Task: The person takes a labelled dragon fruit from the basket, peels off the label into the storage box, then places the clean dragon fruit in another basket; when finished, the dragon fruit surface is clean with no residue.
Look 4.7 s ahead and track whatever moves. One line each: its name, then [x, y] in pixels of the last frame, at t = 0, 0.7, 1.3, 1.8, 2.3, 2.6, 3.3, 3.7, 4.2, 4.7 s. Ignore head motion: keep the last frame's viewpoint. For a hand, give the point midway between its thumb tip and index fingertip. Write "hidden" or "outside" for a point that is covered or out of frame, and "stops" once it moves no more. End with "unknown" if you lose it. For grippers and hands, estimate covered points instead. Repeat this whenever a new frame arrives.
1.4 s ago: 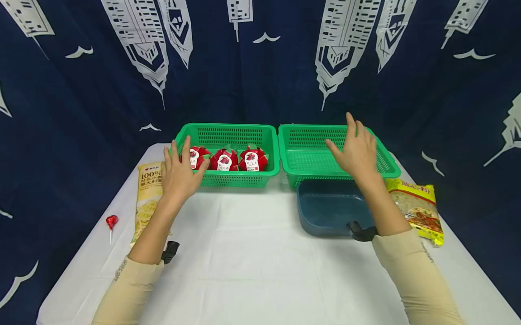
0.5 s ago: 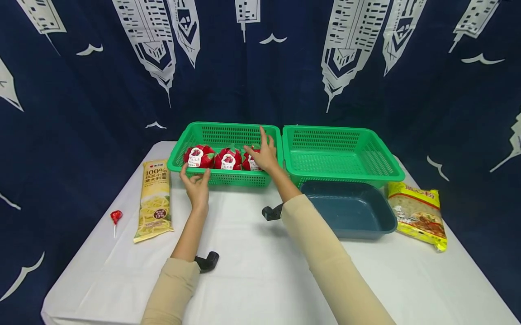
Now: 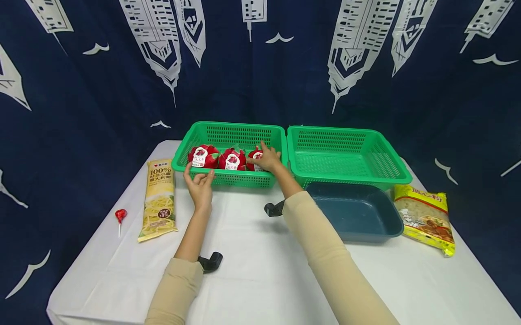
red dragon fruit: [256, 160] [258, 160] [261, 135] [273, 170] [260, 219] [251, 220] [255, 217] stops
white fruit label sticker: [257, 161] [259, 160] [263, 138] [280, 183] [269, 225] [257, 223] [266, 218] [264, 214] stops
left hand: [206, 166] [206, 166] [207, 166] [208, 166] [208, 166] [208, 166] [206, 167] [243, 184] [264, 210] [264, 210]
right hand: [260, 149] [259, 152] [263, 126] [275, 166] [261, 215] [253, 217] [268, 216] [267, 213] [275, 204] [279, 207]

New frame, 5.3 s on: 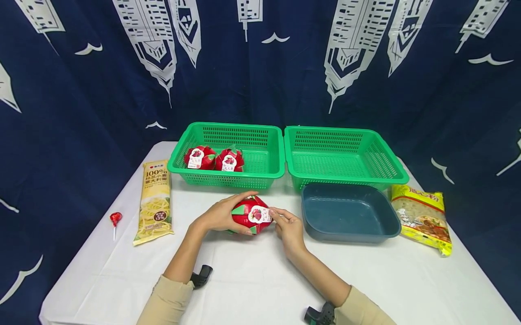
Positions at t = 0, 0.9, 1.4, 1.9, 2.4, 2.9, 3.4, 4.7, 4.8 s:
red dragon fruit: [251, 215] [254, 214] [256, 217] [256, 217] [256, 216] [256, 216] [255, 217] [320, 114] [323, 117]
white fruit label sticker: [260, 215] [263, 224] [329, 207] [325, 214] stops
left hand: [260, 212] [263, 212] [265, 213] [264, 213] [264, 213] [265, 213] [260, 215] [322, 117] [327, 119]
right hand: [276, 210] [284, 213] [342, 194] [330, 204] [328, 211] [326, 213] [331, 207] [396, 170] [395, 171]

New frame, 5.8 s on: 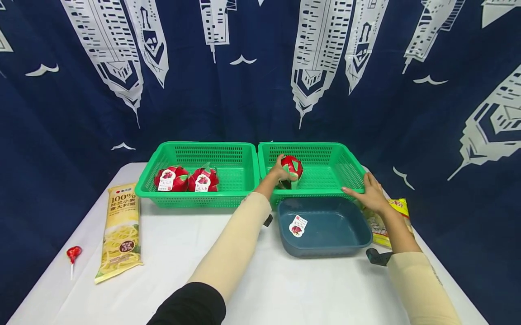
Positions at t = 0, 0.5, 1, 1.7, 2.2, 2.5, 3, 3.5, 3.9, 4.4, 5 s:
red dragon fruit: [291, 169] [305, 163] [317, 168] [317, 170] [311, 171] stops
red dragon fruit: [204, 181] [204, 181] [204, 181] [204, 181] [204, 181] [204, 181] [204, 181] [199, 179] [208, 166] [226, 189] [235, 258]
white fruit label sticker: [202, 183] [202, 183] [202, 183] [202, 183] [202, 183] [202, 183] [202, 183] [201, 182] [210, 171] [236, 201] [246, 262]
left hand: [298, 165] [310, 161] [322, 165] [320, 162] [244, 141] [175, 163] [170, 188] stops

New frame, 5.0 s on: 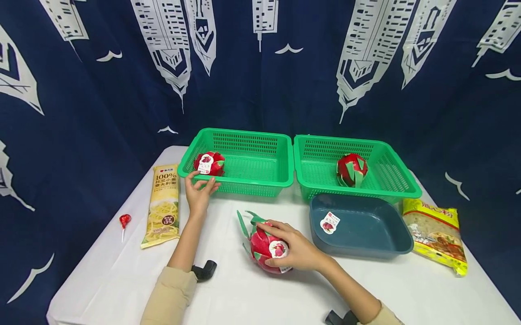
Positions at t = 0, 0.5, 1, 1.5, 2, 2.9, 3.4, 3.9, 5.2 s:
red dragon fruit: [269, 247] [269, 238] [260, 228] [258, 228] [256, 225] [256, 222] stops
white fruit label sticker: [279, 253] [281, 237] [275, 221] [272, 221] [268, 219] [265, 218] [266, 218] [350, 211] [348, 226]
left hand: [212, 174] [212, 174] [211, 174] [259, 198] [267, 222] [265, 221] stops
right hand: [268, 241] [278, 228] [277, 220] [276, 220] [281, 212] [282, 212] [285, 214] [360, 199] [352, 223]

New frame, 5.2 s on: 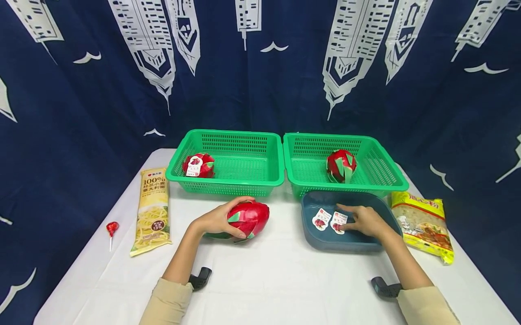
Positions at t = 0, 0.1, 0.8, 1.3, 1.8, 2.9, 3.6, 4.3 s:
red dragon fruit: [247, 219] [247, 219] [247, 220] [246, 222] [248, 219] [316, 149] [320, 163] [313, 162]
left hand: [255, 217] [255, 217] [254, 217] [245, 220] [249, 218] [319, 144] [322, 153] [227, 130]
right hand: [343, 218] [343, 219] [344, 219] [388, 166] [390, 177] [392, 178] [393, 179] [367, 162]

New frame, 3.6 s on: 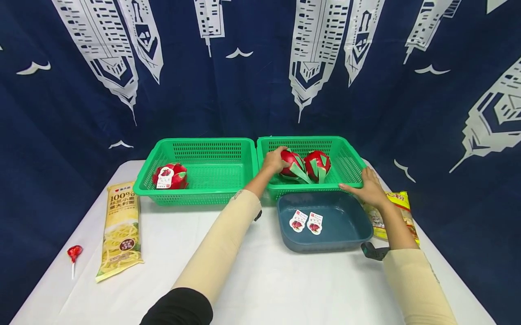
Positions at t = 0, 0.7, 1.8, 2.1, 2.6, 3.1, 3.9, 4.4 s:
red dragon fruit: [170, 177] [170, 177] [163, 176] [164, 176] [177, 157] [225, 223] [225, 237] [225, 235]
white fruit label sticker: [164, 178] hidden [159, 177] [160, 178] [176, 159] [229, 232] [237, 237] [238, 233]
left hand: [294, 155] [193, 138] [162, 188] [162, 188] [162, 187] [162, 187] [162, 187] [219, 209]
right hand: [360, 176] [335, 161] [168, 167] [169, 170] [185, 151] [232, 218] [249, 228] [250, 227]

